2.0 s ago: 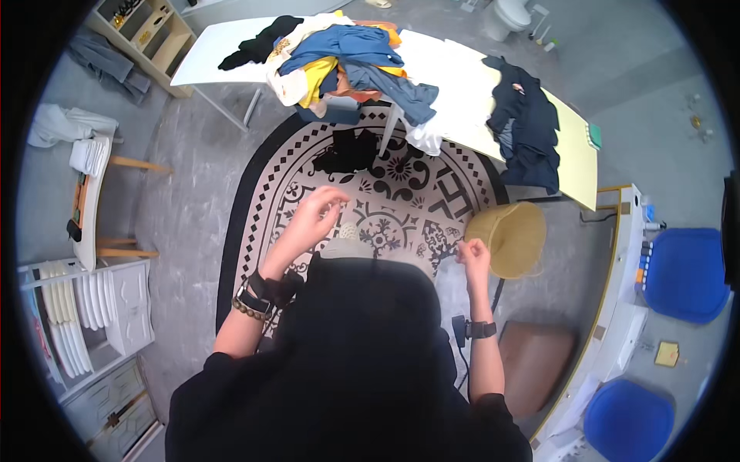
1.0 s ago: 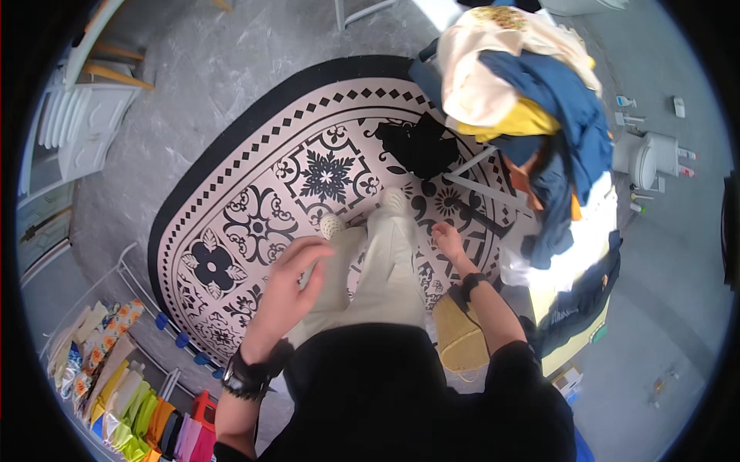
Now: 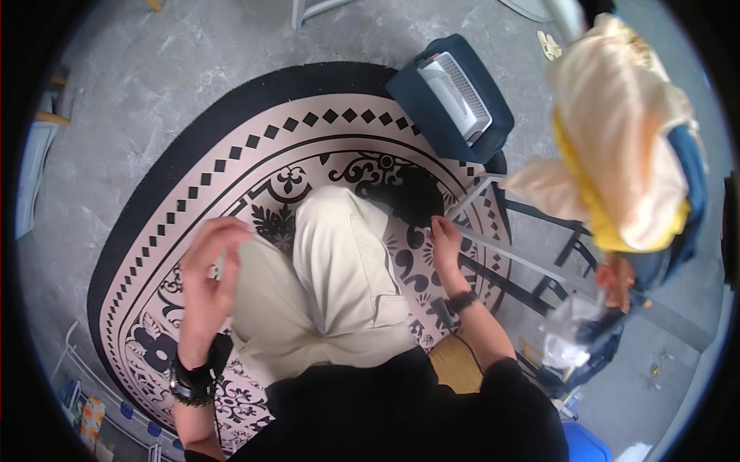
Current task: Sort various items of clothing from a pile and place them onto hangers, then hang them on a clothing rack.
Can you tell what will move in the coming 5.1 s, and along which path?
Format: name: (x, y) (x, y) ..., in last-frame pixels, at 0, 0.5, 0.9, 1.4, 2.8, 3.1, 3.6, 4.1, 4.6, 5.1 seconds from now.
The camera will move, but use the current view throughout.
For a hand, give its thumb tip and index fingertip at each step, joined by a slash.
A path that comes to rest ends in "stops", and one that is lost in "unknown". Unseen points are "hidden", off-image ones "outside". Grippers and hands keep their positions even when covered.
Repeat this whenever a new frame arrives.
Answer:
black garment: (410, 196) (381, 418) (356, 440) (601, 113) (663, 110) stops
white T-shirt with 1997 print: (586, 298) (586, 298) (586, 298) (586, 298) (641, 310) (671, 344) (695, 333) hidden hidden hidden
left hand: (235, 249)/(246, 239) outside unknown

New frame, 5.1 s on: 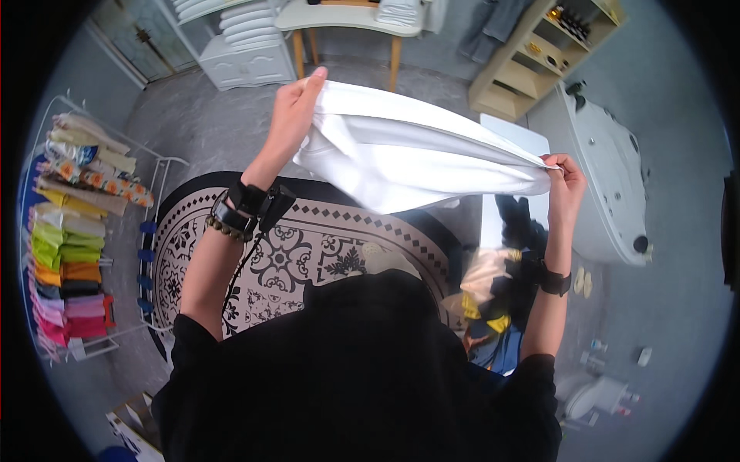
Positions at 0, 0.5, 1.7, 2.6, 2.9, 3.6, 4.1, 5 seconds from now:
white T-shirt with 1997 print: (416, 156) (374, 110) (130, 302) (80, 348) (76, 356) (88, 379) (100, 392) (85, 379)
pink hanger: hidden hidden hidden hidden hidden hidden (45, 329) (59, 304)
left hand: (322, 72)/(328, 101) (261, 45)/(273, 69) (156, 346)/(155, 338) (88, 340)/(87, 340) (104, 364)/(104, 361) (97, 383)/(99, 380) (105, 398)/(106, 394) (93, 381)/(91, 377)
right hand: (550, 170)/(545, 162) (522, 110)/(517, 108) (126, 210)/(130, 202) (84, 333)/(86, 337) (68, 338)/(70, 342) unknown

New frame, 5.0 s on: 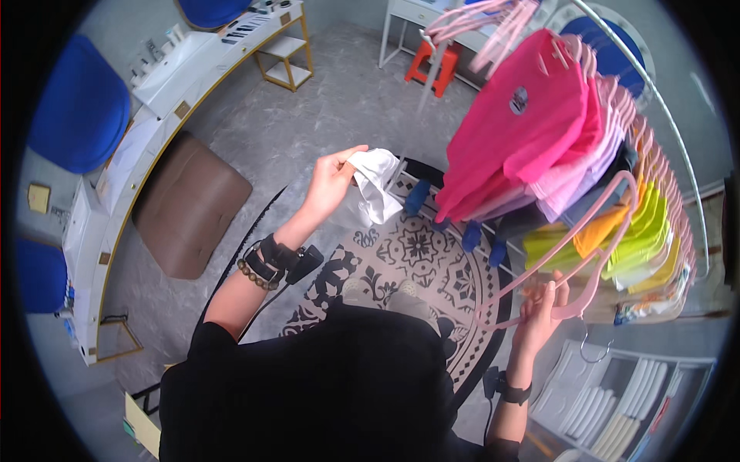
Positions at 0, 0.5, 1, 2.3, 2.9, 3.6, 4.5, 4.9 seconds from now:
white T-shirt with 1997 print: (375, 187) (418, 241) (468, 285) (459, 301) (529, 282) (496, 294) (445, 251) (454, 265)
pink hanger: (567, 260) (466, 295) (469, 292) (491, 336) (501, 295) (523, 289) (529, 300) (548, 324)
left hand: (357, 161)/(367, 151) (415, 200)/(414, 191) (485, 250)/(470, 253) (473, 240)/(469, 242) (522, 253)/(527, 248) (496, 245)/(503, 227) (506, 282)/(508, 277) (521, 319)/(518, 316)
right hand: (545, 286)/(552, 272) (482, 328)/(475, 325) (473, 301)/(465, 299) (494, 343)/(492, 338) (495, 310)/(481, 302) (512, 295)/(503, 286) (521, 320)/(526, 316) (473, 312)/(480, 292)

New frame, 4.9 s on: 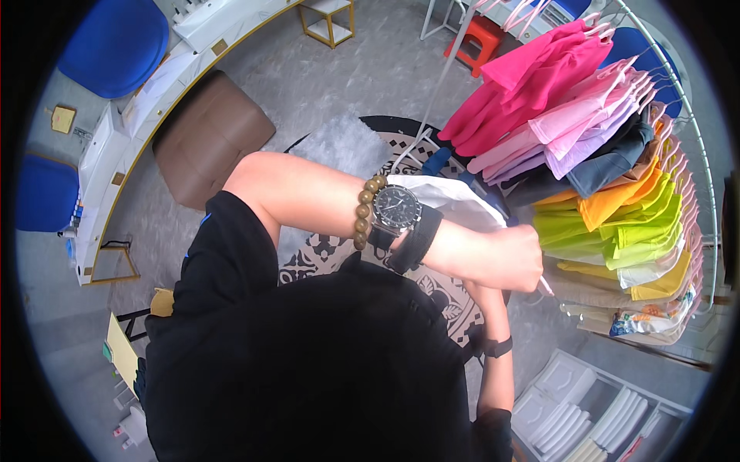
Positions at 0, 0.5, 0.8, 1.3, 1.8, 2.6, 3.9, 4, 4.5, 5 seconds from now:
white T-shirt with 1997 print: (451, 202) (438, 211) (426, 213) (460, 249) (483, 253) (522, 229) (612, 385) (623, 380) (672, 308) (659, 257)
pink hanger: (543, 283) (525, 297) (510, 304) (478, 228) (489, 225) (577, 246) (659, 350) (666, 337) (704, 281) (689, 225)
left hand: (514, 271)/(511, 266) (484, 283)/(484, 279) (479, 286)/(471, 278) (430, 187)/(443, 183) (432, 164)/(432, 158) (458, 120)/(469, 117) (609, 302)/(628, 299) (617, 299)/(635, 294) (620, 270)/(637, 247) (615, 281)/(635, 264)
right hand: (465, 263)/(476, 244) (479, 292)/(486, 282) (492, 300)/(498, 294) (521, 316)/(524, 309) (545, 327)/(552, 322) (587, 288)/(593, 293) (615, 421)/(623, 399) (625, 411)/(631, 388) (679, 332)/(684, 313) (657, 273)/(664, 269)

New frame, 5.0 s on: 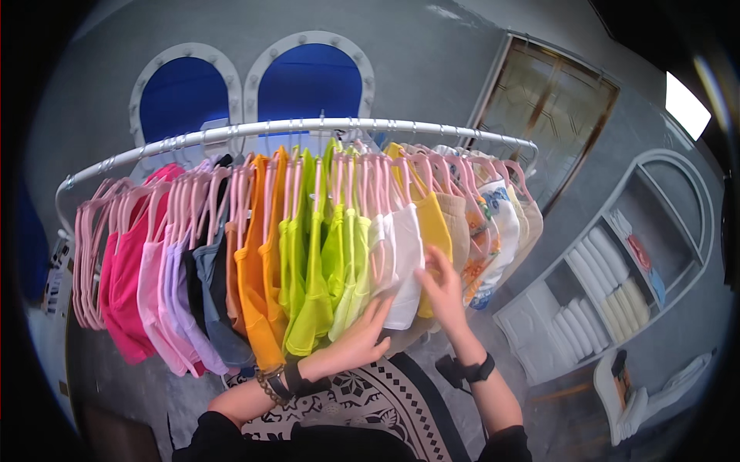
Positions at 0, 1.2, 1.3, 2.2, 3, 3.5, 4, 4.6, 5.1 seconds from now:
left hand: (388, 339)/(390, 299) outside unknown

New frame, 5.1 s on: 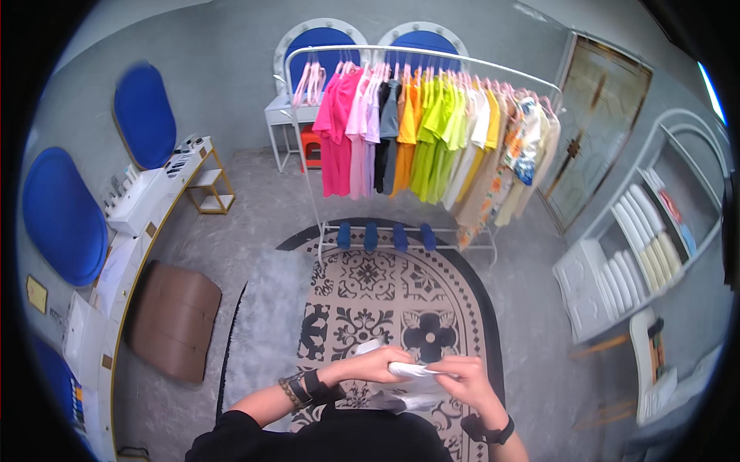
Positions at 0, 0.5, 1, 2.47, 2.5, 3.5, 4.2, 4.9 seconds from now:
second white T-shirt: (407, 379) (451, 219) (341, 166) (241, 149) (240, 150) (323, 117) (397, 108) (330, 106)
second pink hanger: hidden hidden hidden (321, 89) (320, 89) (414, 132) (417, 216) (382, 215)
left hand: (403, 384)/(413, 372) (356, 262)/(363, 258) (312, 204)/(312, 200) (250, 214)/(254, 204) (250, 215)/(254, 204) (318, 187)/(323, 180) (380, 153)/(374, 155) (331, 167)/(336, 160)
right hand: (438, 377)/(428, 369) (505, 238)/(501, 236) (417, 179)/(413, 178) (316, 90)/(324, 86) (318, 88)/(324, 84) (407, 150)/(413, 146) (438, 230)/(434, 230) (398, 226)/(395, 225)

